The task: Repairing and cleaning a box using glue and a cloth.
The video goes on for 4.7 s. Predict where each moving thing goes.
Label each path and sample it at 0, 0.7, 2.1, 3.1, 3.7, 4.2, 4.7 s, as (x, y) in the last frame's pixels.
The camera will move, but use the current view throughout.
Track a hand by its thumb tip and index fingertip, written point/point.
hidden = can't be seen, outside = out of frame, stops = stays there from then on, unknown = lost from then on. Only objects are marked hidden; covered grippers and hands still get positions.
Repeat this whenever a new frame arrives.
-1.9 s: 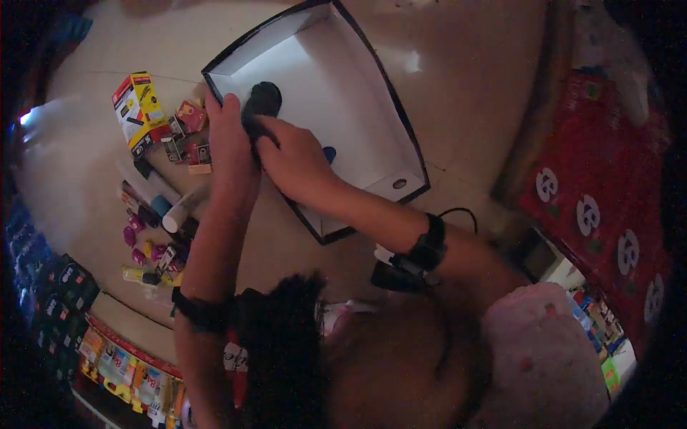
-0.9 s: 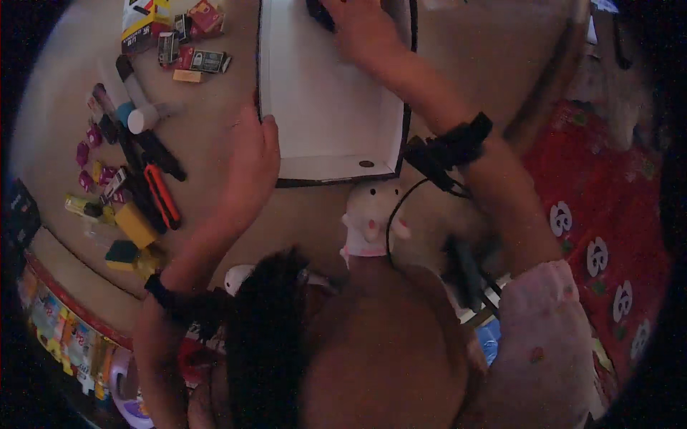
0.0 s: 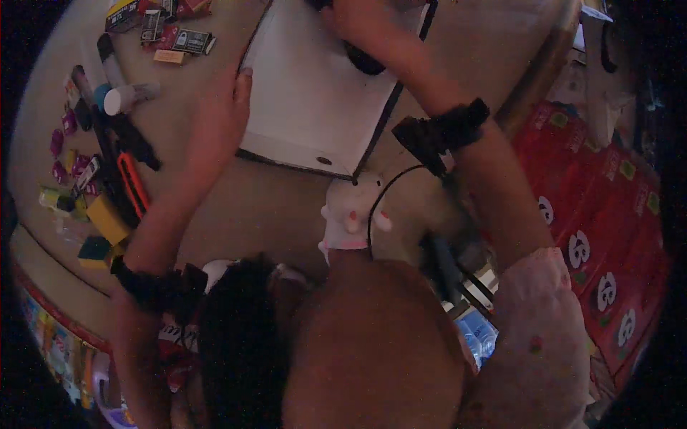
black shoebox with white interior: (327, 75) (323, 110) (295, 92) (306, 85) (302, 92) (301, 90) (313, 86)
dark grey and blue cloth: (360, 51) (268, 156) (325, 131) (227, 60) (361, 120) (335, 110) (374, 107)
left hand: (246, 74)/(239, 53) (265, 71)/(266, 56) (197, 131)/(194, 132) (197, 131)/(189, 124) (195, 127)/(180, 113) (194, 129)/(177, 116) (204, 120)/(189, 106)
right hand: (333, 11)/outside (296, 180)/(273, 175) (357, 157)/(340, 155) (251, 78)/(232, 53) (371, 152)/(365, 148) (352, 129)/(337, 124) (383, 146)/(378, 143)

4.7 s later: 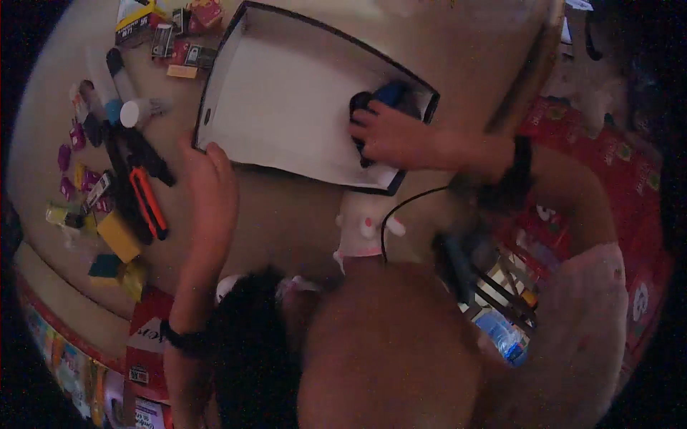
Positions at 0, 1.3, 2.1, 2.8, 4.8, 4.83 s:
black shoebox with white interior: (311, 102) (309, 105) (301, 106) (293, 104) (316, 83) (315, 81)
dark grey and blue cloth: (370, 116) (258, 142) (263, 170) (336, 166) (365, 130) (356, 132)
left hand: (211, 143)/(195, 131) (214, 150)/(197, 142) (210, 159)/(186, 160) (213, 155)/(190, 151) (284, 127)/(287, 112) (286, 134)/(289, 117)
right hand: (384, 152)/(379, 150) (229, 137)/(218, 135) (244, 153)/(225, 149) (323, 156)/(301, 153) (373, 104)/(366, 93) (366, 104)/(358, 96)

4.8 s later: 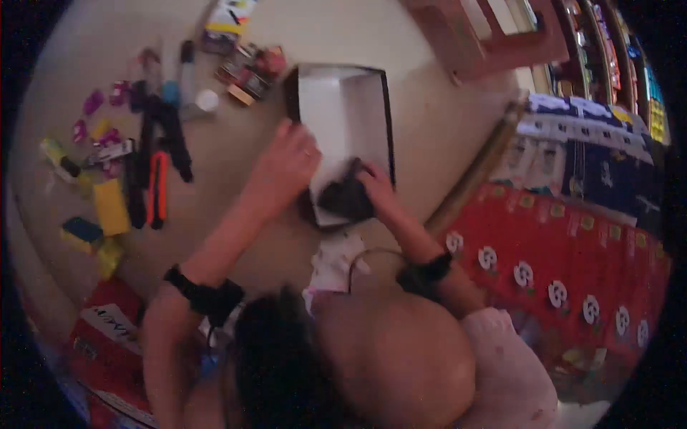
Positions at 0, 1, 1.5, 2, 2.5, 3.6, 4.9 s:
black shoebox with white interior: (341, 142) (349, 181) (349, 180) (348, 179) (349, 177) (353, 172) (331, 164)
dark grey and blue cloth: (346, 193) (294, 207) (296, 226) (299, 211) (332, 177) (291, 176) (282, 198)
left hand: (309, 171)/(315, 160) (273, 192)/(311, 155) (279, 188)/(312, 154) (279, 180)/(302, 161) (284, 183)/(290, 175) (264, 184)/(298, 153) (250, 185)/(251, 207)
right hand: (359, 173)/(354, 166) (287, 154)/(275, 154) (280, 204)/(283, 204) (295, 191)/(294, 173) (343, 169)/(340, 159) (286, 195)/(274, 177) (270, 205)/(264, 194)

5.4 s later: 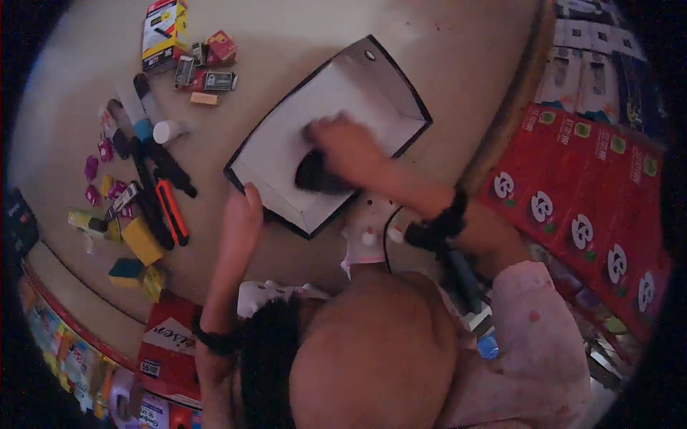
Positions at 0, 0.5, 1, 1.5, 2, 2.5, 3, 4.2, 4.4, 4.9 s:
black shoebox with white interior: (327, 137) (332, 146) (336, 149) (317, 155) (232, 216) stops
dark grey and blue cloth: (320, 169) (305, 177) (354, 146) (312, 167) (165, 274) (179, 284) (181, 269) (185, 235) (199, 228) (199, 253)
small red padlock box: (221, 47) (221, 47) (221, 47) (221, 47) (221, 47) (221, 47) (231, 35) (164, 223) (168, 228) (173, 212)
left hand: (252, 186)/(250, 195) (260, 176)/(245, 167) (268, 181)/(253, 173) (252, 179)/(235, 168) (182, 287)/(175, 240) (150, 277)/(160, 255) (177, 287)/(159, 263) (172, 231)/(153, 209) (173, 237)/(159, 216) (195, 264)/(180, 228)
right hand: (331, 145)/(321, 136) (307, 174)/(298, 150) (367, 120)/(366, 99) (332, 137)/(310, 122) (190, 276)/(167, 268) (233, 49)/(252, 24) (240, 26)/(231, 39) (172, 241)/(175, 230) (176, 239)/(177, 229) (173, 206)/(170, 198)

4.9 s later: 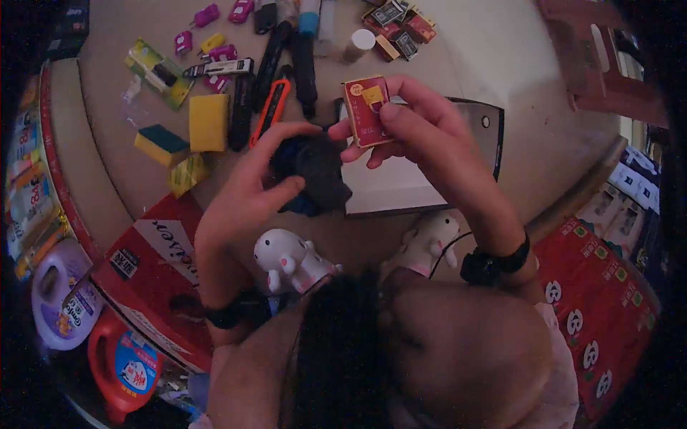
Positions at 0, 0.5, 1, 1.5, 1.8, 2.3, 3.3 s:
dark grey and blue cloth: (311, 172) (286, 145) (291, 154) (277, 134) (283, 148) (348, 154) (342, 149)
small red padlock box: (368, 110) (360, 119) (354, 138) (354, 139) (356, 139) (361, 139) (373, 139)
left hand: (294, 182)/(310, 133) (250, 174)/(261, 145) (246, 165)/(251, 148) (280, 157)/(289, 139) (267, 157)/(269, 144) (343, 125)/(316, 95) (342, 158)/(340, 108)
right hand: (388, 104)/(358, 96) (370, 147)/(352, 104) (372, 146)/(358, 117) (373, 141)/(361, 114) (374, 140)/(355, 112) (371, 166)/(375, 95) (364, 151)/(399, 91)

